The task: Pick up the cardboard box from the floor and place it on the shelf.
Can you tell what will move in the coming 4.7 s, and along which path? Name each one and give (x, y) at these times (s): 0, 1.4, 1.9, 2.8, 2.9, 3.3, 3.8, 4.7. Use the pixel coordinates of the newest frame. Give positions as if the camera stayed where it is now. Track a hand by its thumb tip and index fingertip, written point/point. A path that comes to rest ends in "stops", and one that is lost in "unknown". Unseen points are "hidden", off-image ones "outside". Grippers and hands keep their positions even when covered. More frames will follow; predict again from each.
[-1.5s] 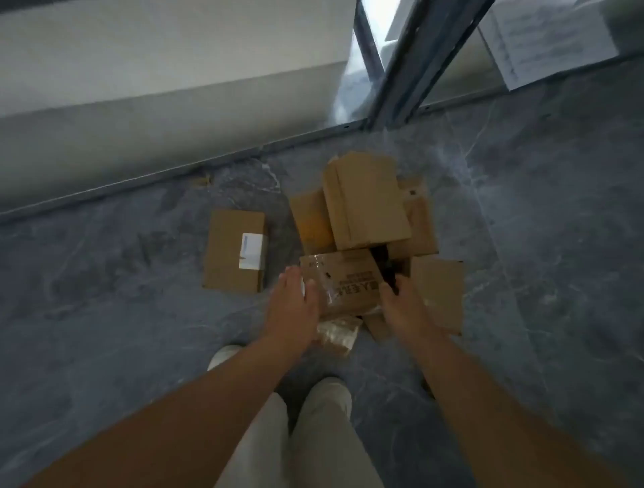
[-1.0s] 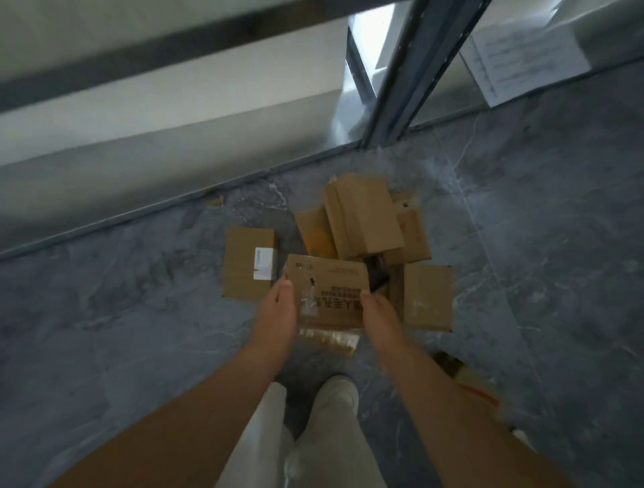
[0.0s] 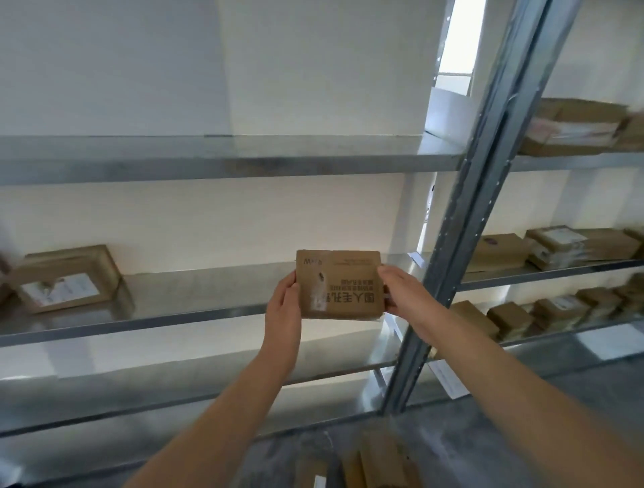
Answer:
small cardboard box with printed characters and blue-marked label: (339, 285) (106, 254) (125, 248) outside outside outside hidden outside
left hand: (293, 284)/(305, 270) (43, 261)/(53, 256) (102, 287)/(45, 254) outside outside outside unknown
right hand: (382, 268)/(367, 273) (180, 245)/(164, 228) (181, 240)/(181, 218) (35, 286)/(17, 269) outside outside outside outside

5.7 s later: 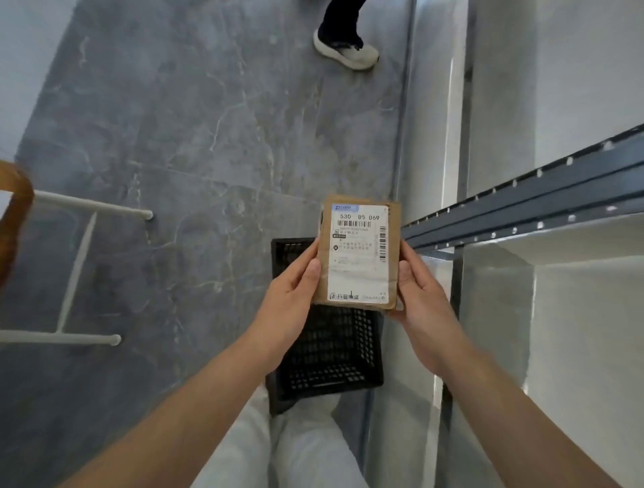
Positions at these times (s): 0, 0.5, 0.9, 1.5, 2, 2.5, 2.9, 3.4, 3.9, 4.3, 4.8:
small cardboard box with printed characters and blue-marked label: (358, 253) (311, 286) (295, 273) (289, 264) (302, 249) hidden hidden hidden hidden hidden hidden
left hand: (320, 258)/(324, 236) (298, 292)/(296, 277) (295, 291)/(284, 276) (285, 278)/(276, 266) (301, 248)/(290, 232) unknown
right hand: (401, 261)/(392, 235) (329, 278)/(317, 276) (308, 271)/(302, 268) (297, 267)/(296, 262) (316, 246)/(323, 233) unknown

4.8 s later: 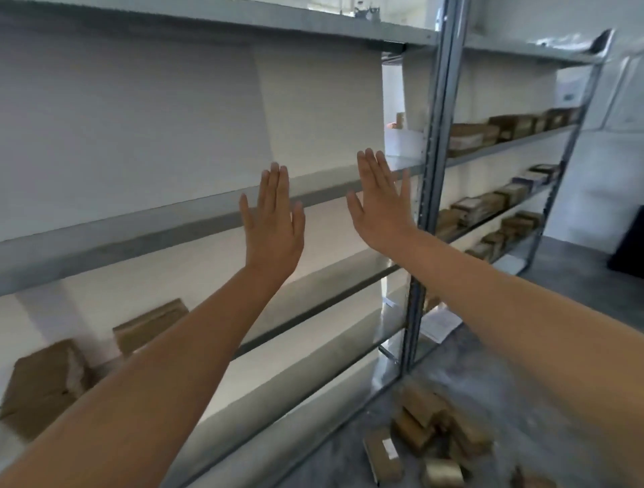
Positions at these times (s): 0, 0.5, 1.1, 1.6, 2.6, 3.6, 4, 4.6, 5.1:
larger cardboard box with scribbled-out label: (423, 402) (423, 402) (423, 402) (423, 402) (423, 402) (427, 402) (443, 354) (474, 254) (457, 245)
left hand: (297, 202)/(282, 169) (393, 232)/(390, 211) (415, 265)/(416, 247) (441, 274)/(434, 259) (411, 305)/(408, 298) (418, 390)/(413, 385) (426, 346)/(429, 343) (446, 237)/(447, 243) (426, 244)/(429, 245)
right hand: (352, 191)/(363, 152) (450, 228)/(466, 203) (461, 284)/(477, 266) (498, 279)/(509, 267) (441, 306)/(447, 302) (432, 401)/(439, 414) (456, 360)/(456, 361) (508, 250)/(498, 260) (490, 238)/(482, 234)

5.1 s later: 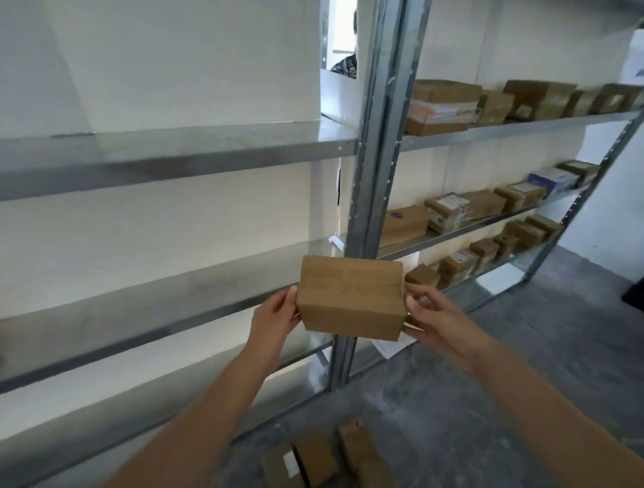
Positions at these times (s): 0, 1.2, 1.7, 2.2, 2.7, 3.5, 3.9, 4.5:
larger cardboard box with scribbled-out label: (352, 297) outside outside outside hidden hidden hidden outside
left hand: (294, 288)/(305, 288) outside unknown
right hand: (406, 300)/(399, 288) outside outside outside unknown

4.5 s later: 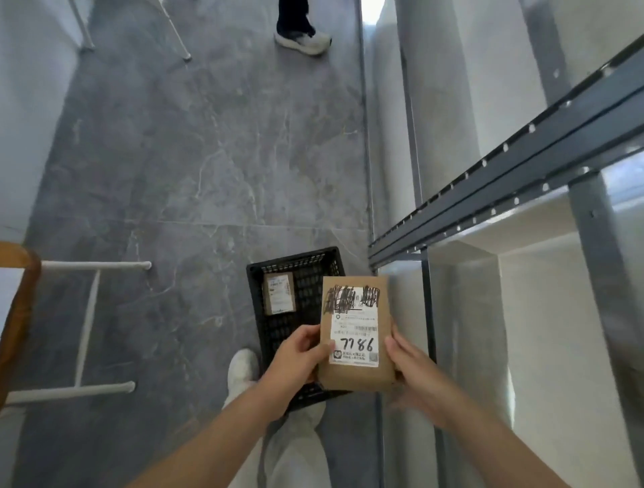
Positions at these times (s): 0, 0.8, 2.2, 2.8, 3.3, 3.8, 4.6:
larger cardboard box with scribbled-out label: (356, 332) (315, 295) hidden hidden hidden hidden hidden
left hand: (334, 343)/(333, 332) (305, 317)/(300, 302) unknown
right hand: (383, 333)/(387, 312) (327, 307)/(333, 293) unknown

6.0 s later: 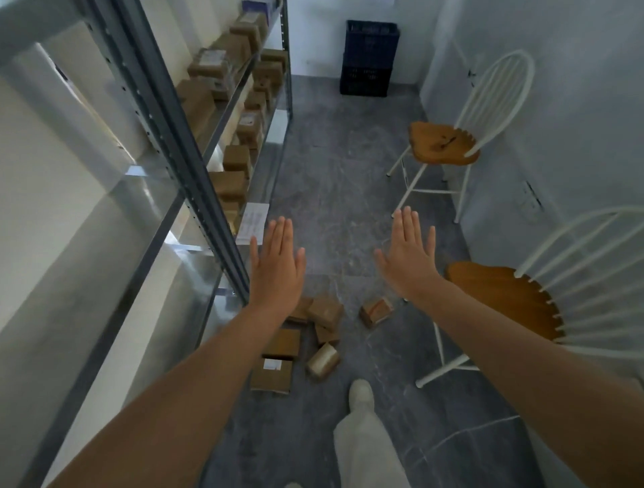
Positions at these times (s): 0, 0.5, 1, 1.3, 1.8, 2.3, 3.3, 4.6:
small cardboard box with yellow-marked 7786 label: (325, 311) (325, 311) (325, 311) (325, 311) (326, 310) (321, 257) (243, 91) hidden
left hand: (298, 246)/(284, 218) (332, 195)/(319, 178) (322, 241)/(315, 230) (312, 278)/(306, 270) (314, 302)/(308, 299) (302, 247)/(309, 252) (190, 97)/(197, 95) unknown
right hand: (380, 246)/(403, 211) (388, 208)/(397, 186) (371, 261)/(375, 248) (349, 292)/(354, 281) (334, 316)/(335, 309) (334, 249)/(337, 248) (283, 50)/(272, 68) outside

